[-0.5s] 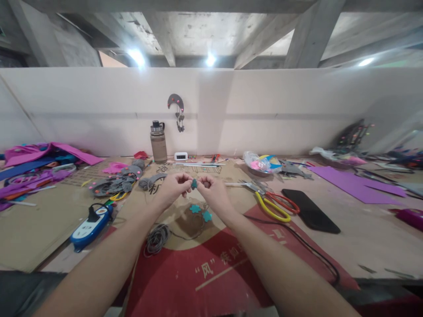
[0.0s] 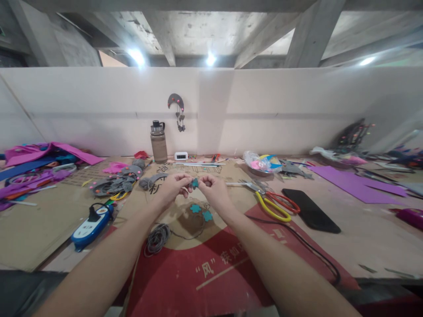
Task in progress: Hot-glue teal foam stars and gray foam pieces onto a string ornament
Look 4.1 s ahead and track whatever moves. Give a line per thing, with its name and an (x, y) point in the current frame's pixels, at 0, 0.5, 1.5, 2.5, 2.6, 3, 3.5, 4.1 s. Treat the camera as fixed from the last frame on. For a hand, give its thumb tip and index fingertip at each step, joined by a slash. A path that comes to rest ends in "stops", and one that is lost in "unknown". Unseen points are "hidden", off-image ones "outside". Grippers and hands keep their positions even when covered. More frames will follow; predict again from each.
right hand: (199, 182)/(199, 186) (200, 181)/(202, 177) (200, 179)/(198, 179) (198, 181)/(198, 180) (198, 181)/(198, 180) (202, 178)/(200, 181) (200, 183)/(197, 185) (200, 182)/(198, 179)

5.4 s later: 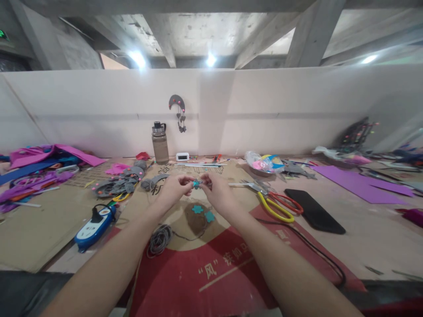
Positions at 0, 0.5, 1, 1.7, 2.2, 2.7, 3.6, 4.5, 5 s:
teal foam star on gray string: (196, 184) (196, 179) (192, 174) (184, 170) (176, 170) (171, 170) (174, 171) (173, 170) (183, 175)
blue hot glue gun: hidden hidden (223, 183) (212, 186) (216, 167) (211, 169) (201, 172) (211, 169) (203, 185)
left hand: (195, 184)/(197, 181) (196, 180)/(191, 179) (193, 177)/(187, 178) (183, 171)/(180, 172) (176, 169)/(171, 170) (172, 170)/(167, 171) (175, 170)/(170, 172) (172, 171)/(170, 171) (184, 176)/(179, 176)
right hand: (201, 184)/(200, 180) (201, 181)/(202, 180) (198, 180)/(197, 188) (219, 194)/(218, 191) (214, 178)/(215, 175) unknown

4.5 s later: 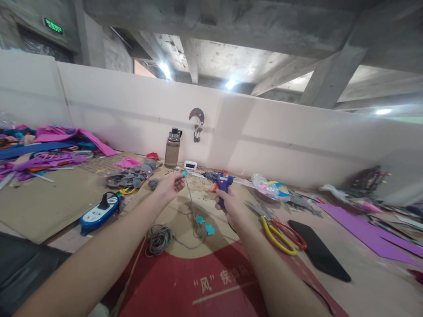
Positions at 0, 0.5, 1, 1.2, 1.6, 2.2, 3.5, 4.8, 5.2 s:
teal foam star on gray string: (184, 173) (194, 181) (203, 186) (204, 186) (206, 187) (208, 189) (209, 197) (203, 194) (209, 193)
blue hot glue gun: (221, 180) (210, 194) hidden hidden hidden hidden hidden hidden hidden
left hand: (184, 174)/(182, 174) (194, 182)/(189, 180) (204, 188)/(198, 185) (206, 189)/(202, 182) (206, 187)/(202, 187) (210, 191)/(202, 190) (211, 194)/(211, 191) (206, 189)/(203, 187) (210, 190)/(209, 187)
right hand: (216, 190)/(216, 189) (213, 191)/(214, 191) (209, 189)/(208, 191) (212, 187)/(210, 191) (213, 187)/(212, 189) (214, 186)/(209, 194) (212, 187)/(211, 200) (208, 190)/(210, 203) (212, 188)/(213, 202)

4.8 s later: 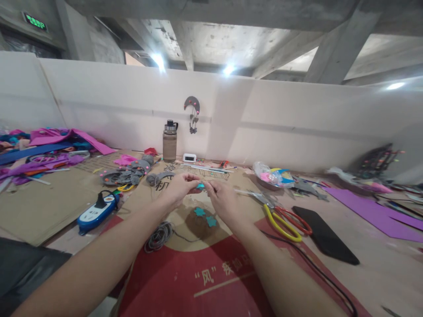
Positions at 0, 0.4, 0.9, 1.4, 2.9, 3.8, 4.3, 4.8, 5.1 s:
teal foam star on gray string: (201, 187) (206, 185) (207, 187) (209, 186) (204, 180) (207, 182) stops
left hand: (204, 181)/(200, 179) (207, 182)/(206, 179) (207, 185)/(204, 183) (211, 188)/(209, 185) (205, 181)/(202, 178) (211, 185)/(210, 184) (208, 184)/(208, 187) stops
right hand: (205, 182)/(208, 195) (209, 179)/(211, 194) (210, 178)/(214, 196) (212, 177)/(213, 195) (213, 178)/(212, 184) (211, 179)/(209, 188) (210, 179)/(208, 190) (208, 181)/(208, 182) (210, 180)/(211, 183)

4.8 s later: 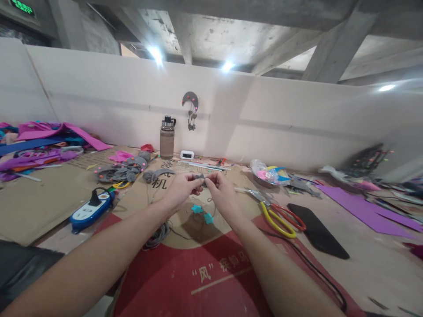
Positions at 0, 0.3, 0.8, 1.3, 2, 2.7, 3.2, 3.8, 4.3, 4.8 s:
teal foam star on gray string: (203, 179) (205, 181) (203, 181) (202, 180) (203, 182) (204, 181) (203, 182) (180, 163) (172, 156) (182, 163)
blue hot glue gun: (208, 184) (208, 184) (208, 184) (208, 184) (208, 184) (208, 184) (208, 184) (208, 184) (214, 186) (218, 179)
left hand: (205, 180)/(204, 183) (207, 180)/(206, 182) (206, 181)/(203, 180) (203, 178)/(201, 178) (205, 177)/(204, 179) (205, 178)/(205, 180) (205, 178)/(204, 180) (181, 159)/(179, 162) (172, 154)/(172, 154) (183, 160)/(183, 162)
right hand: (206, 178)/(206, 180) (208, 177)/(209, 181) (206, 178)/(208, 182) (207, 178)/(207, 177) (207, 179)/(207, 181) (208, 178)/(209, 182) (207, 180)/(207, 183) (202, 184)/(198, 189) (218, 183)/(219, 190) (219, 185)/(219, 184)

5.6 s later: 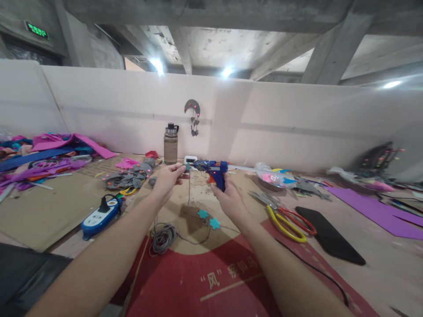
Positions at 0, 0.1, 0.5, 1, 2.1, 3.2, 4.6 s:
teal foam star on gray string: (188, 167) (188, 167) (188, 168) (188, 168) (189, 168) (205, 178) (207, 184)
left hand: (188, 166)/(188, 168) (188, 166)/(188, 168) (189, 167)/(190, 167) (189, 166)/(190, 167) (189, 167)/(189, 168) (203, 178)/(203, 178) (210, 181)/(209, 182)
right hand: (213, 184)/(215, 171) (214, 184)/(216, 169) (214, 185)/(212, 174) (215, 185)/(214, 172) (214, 186)/(213, 172) (204, 183)/(213, 179) (212, 183)/(213, 186)

